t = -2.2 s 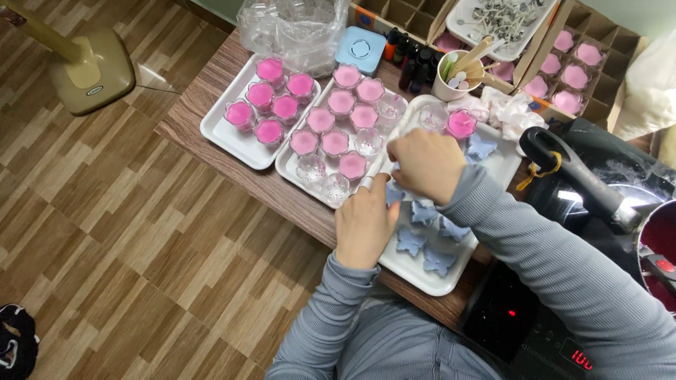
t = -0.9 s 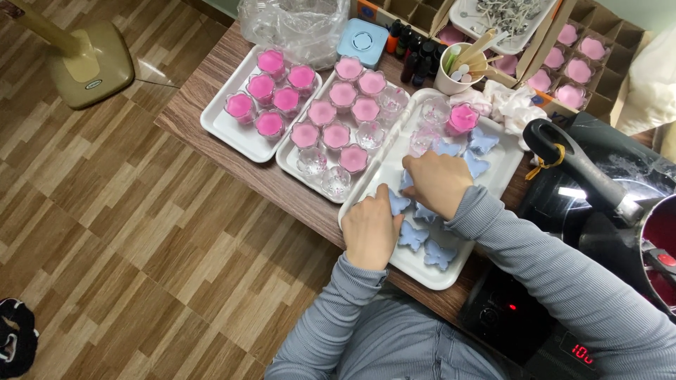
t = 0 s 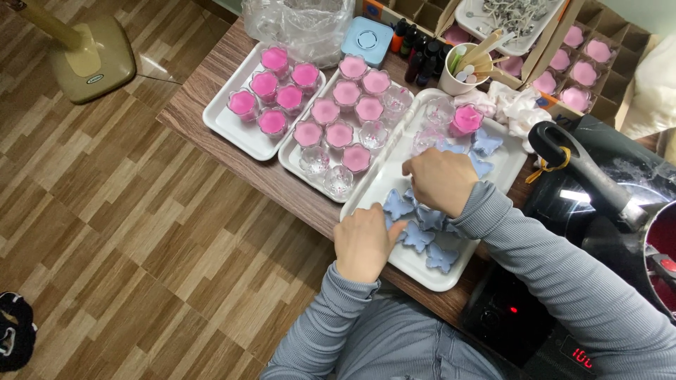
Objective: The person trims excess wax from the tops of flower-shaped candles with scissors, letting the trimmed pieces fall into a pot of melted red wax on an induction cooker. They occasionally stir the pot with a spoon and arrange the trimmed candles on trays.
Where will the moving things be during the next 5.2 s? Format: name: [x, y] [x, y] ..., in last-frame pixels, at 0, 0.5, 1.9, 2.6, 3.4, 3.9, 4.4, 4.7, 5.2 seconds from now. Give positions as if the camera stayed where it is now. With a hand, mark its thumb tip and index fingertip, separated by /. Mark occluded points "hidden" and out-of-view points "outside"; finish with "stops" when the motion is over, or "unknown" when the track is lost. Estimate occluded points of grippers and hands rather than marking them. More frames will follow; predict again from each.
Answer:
clear flower-shaped cup: [339, 180] [339, 180] [342, 178] [380, 186] [390, 175] [393, 168] [398, 171] stops
clear flower-shaped cup: [373, 134] [373, 134] [374, 133] [383, 133] [378, 134] [401, 136] [409, 148] stops
left hand: [407, 225]/[377, 223] [408, 220]/[380, 222] [350, 196]/[329, 161] [390, 204]/[371, 170] [399, 191]/[380, 159] [402, 182]/[382, 154] [410, 189]/[386, 160] [382, 164]/[351, 136] [339, 157]/[303, 130]
right hand: [420, 181]/[411, 175] [426, 184]/[417, 178] [380, 154]/[380, 116] [381, 154]/[392, 118] [384, 152]/[386, 146] [410, 148]/[414, 143] [421, 165]/[422, 160] [409, 124]/[412, 99] [395, 115]/[401, 80]

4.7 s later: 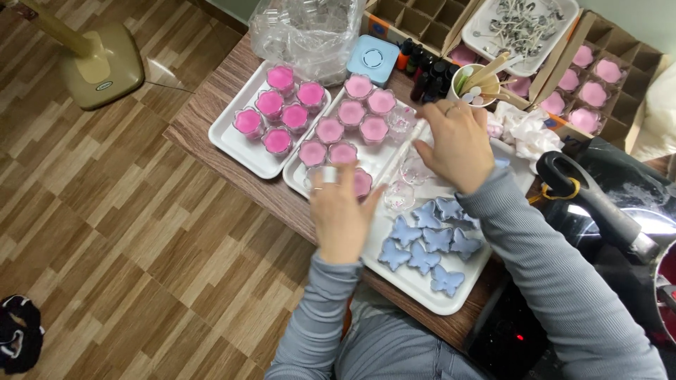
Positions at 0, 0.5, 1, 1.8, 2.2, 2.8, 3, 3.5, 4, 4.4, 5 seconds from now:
clear flower-shaped cup: [401, 119] [406, 116] [448, 159] [441, 168] [443, 171] [442, 175] [442, 175] [443, 175] [443, 175] hidden hidden
clear flower-shaped cup: [318, 179] [322, 178] [321, 174] [324, 175] [324, 178] [375, 218] [382, 223] [386, 212] [375, 217] stops
light pink flower candle: [359, 183] [359, 183] [359, 183] [359, 183] [359, 183] [359, 183] [359, 183] [361, 178] [354, 173] [367, 155] [372, 156]
left hand: [385, 187]/[354, 158] [342, 179]/[306, 152] [335, 176]/[306, 152] [338, 192]/[305, 153] [337, 189]/[304, 157] [381, 236]/[369, 190] [381, 242]/[377, 196] [385, 228]/[375, 193] [358, 221]/[340, 198] [305, 185]/[280, 179] [264, 167]/[234, 163]
right hand: [413, 146]/[417, 122] [400, 135]/[406, 99] [442, 171]/[449, 139] [433, 189]/[453, 151] [430, 186]/[452, 153] [441, 177]/[452, 154] [440, 176]/[450, 156] [372, 176]/[375, 157] [348, 190]/[366, 156] [362, 167]/[381, 136] [373, 139]/[391, 126]

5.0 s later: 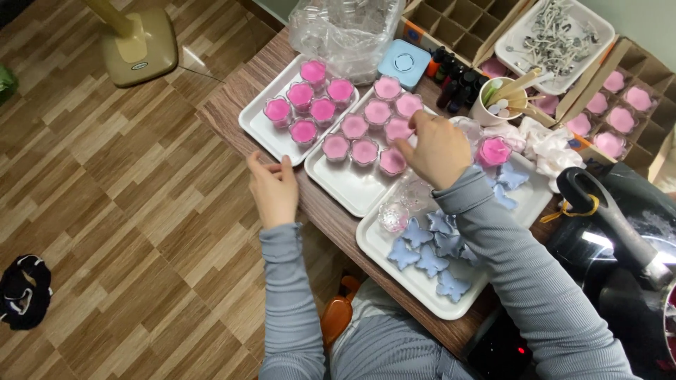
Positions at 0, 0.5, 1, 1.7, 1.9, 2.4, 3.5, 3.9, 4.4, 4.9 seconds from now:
white tray of dark pink candles: [298, 110] [295, 110] [290, 117] [277, 128] [299, 124] [380, 128] [405, 126] [404, 126] [400, 128] [381, 129]
white tray of light pink candles: [372, 148] [372, 148] [372, 148] [372, 148] [372, 148] [372, 148] [372, 148] [368, 192] [351, 180] [308, 144]
left hand: [286, 158]/[258, 151] [276, 150]/[264, 146] [272, 160]/[258, 153] [255, 179]/[239, 168] [270, 177]/[254, 164] [343, 179]/[330, 165] [331, 160]/[338, 163] [318, 164]/[311, 153] [305, 161]/[301, 162] [250, 144]/[246, 145]
right hand: [396, 142]/[415, 132] [423, 128]/[429, 117] [420, 131]/[426, 119] [420, 131]/[423, 118] [408, 113]/[408, 105] [444, 126]/[436, 113] [473, 101]/[462, 96] [473, 96]/[463, 91] [468, 96]/[457, 92] [443, 96]/[436, 92]

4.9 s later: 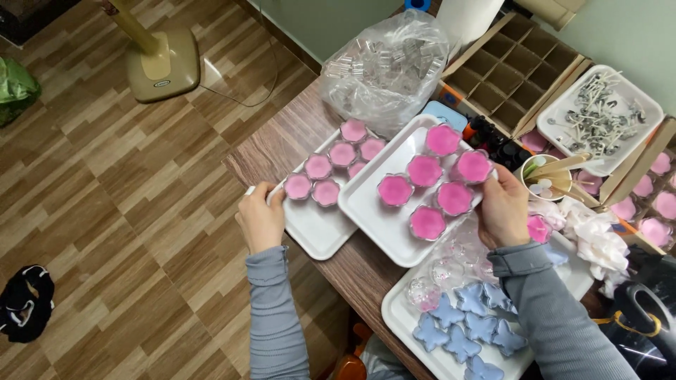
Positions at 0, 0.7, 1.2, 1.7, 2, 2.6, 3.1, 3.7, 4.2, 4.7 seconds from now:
white tray of dark pink candles: [416, 190] [409, 210] [404, 207] [401, 207] [396, 210] [393, 212] [379, 211] stops
white tray of light pink candles: [336, 190] [327, 175] [323, 171] [325, 171] [324, 173] [324, 168] [315, 172] stops
left hand: [281, 189]/[275, 189] [272, 170]/[265, 166] [269, 175]/[263, 175] [278, 185]/[257, 171] [277, 183]/[259, 166] [291, 181]/[271, 162] [396, 209]/[393, 173] [435, 214]/[434, 181] [413, 226]/[404, 196] [412, 231]/[424, 209]
right hand: [485, 166]/[476, 160] [469, 179]/[461, 171] [462, 188]/[455, 175] [457, 189]/[454, 178] [459, 189]/[453, 180] [448, 200]/[435, 168] [425, 209]/[436, 181] [429, 201]/[445, 190] [406, 222]/[424, 197] [419, 228]/[433, 206]

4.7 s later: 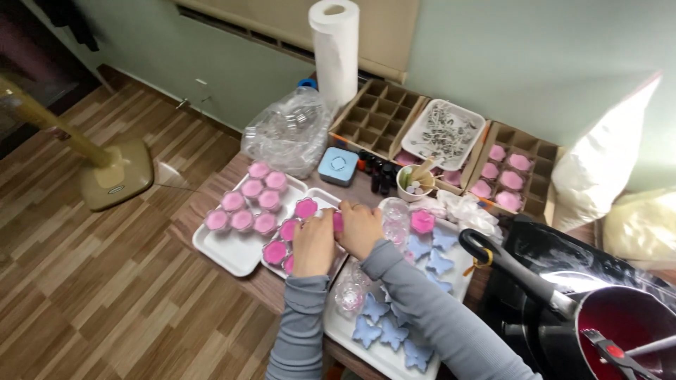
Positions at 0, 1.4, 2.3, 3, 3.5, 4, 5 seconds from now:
black-handled scissors: [623, 361] outside outside outside [654, 271] [648, 270] [671, 283]
long metal spoon: [650, 347] [650, 347] outside outside outside outside outside
left hand: [328, 231]/[331, 211] outside outside outside outside outside outside
right hand: [336, 229]/[342, 210] outside outside outside outside outside outside

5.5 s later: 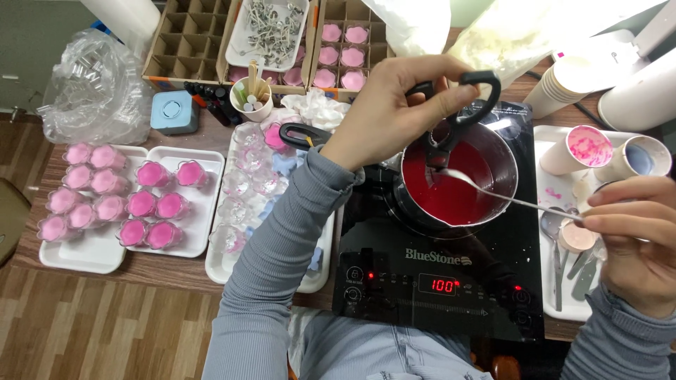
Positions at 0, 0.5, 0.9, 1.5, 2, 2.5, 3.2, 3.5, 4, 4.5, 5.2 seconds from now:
black-handled scissors: [448, 121] [455, 128] [467, 122] [480, 109] [476, 103] [471, 108] [473, 109] [466, 104] [465, 104] [464, 109] [467, 116]
long metal spoon: [505, 198] [497, 207] [513, 200] [526, 169] [496, 201] [510, 168] [492, 190] [498, 172] [493, 185] [520, 181] [513, 178]
left hand: [470, 96]/[478, 82] [485, 106]/[485, 91] [494, 99]/[501, 87] [494, 98]/[499, 77] [484, 95]/[487, 68] [479, 100]/[487, 69] [479, 105]/[485, 79] [473, 103]/[481, 69] [472, 102]/[474, 74] [469, 109]/[471, 84] [469, 115]/[473, 89]
right hand: [584, 221]/[591, 222] [552, 225]/[558, 218] [596, 221]/[597, 230] [595, 164]/[589, 164] [527, 198]/[519, 195] [536, 168]/[534, 170] [531, 177]/[520, 174] [558, 165]/[546, 167] [515, 184]/[507, 176] [559, 165]/[557, 166] [559, 161]/[548, 164]

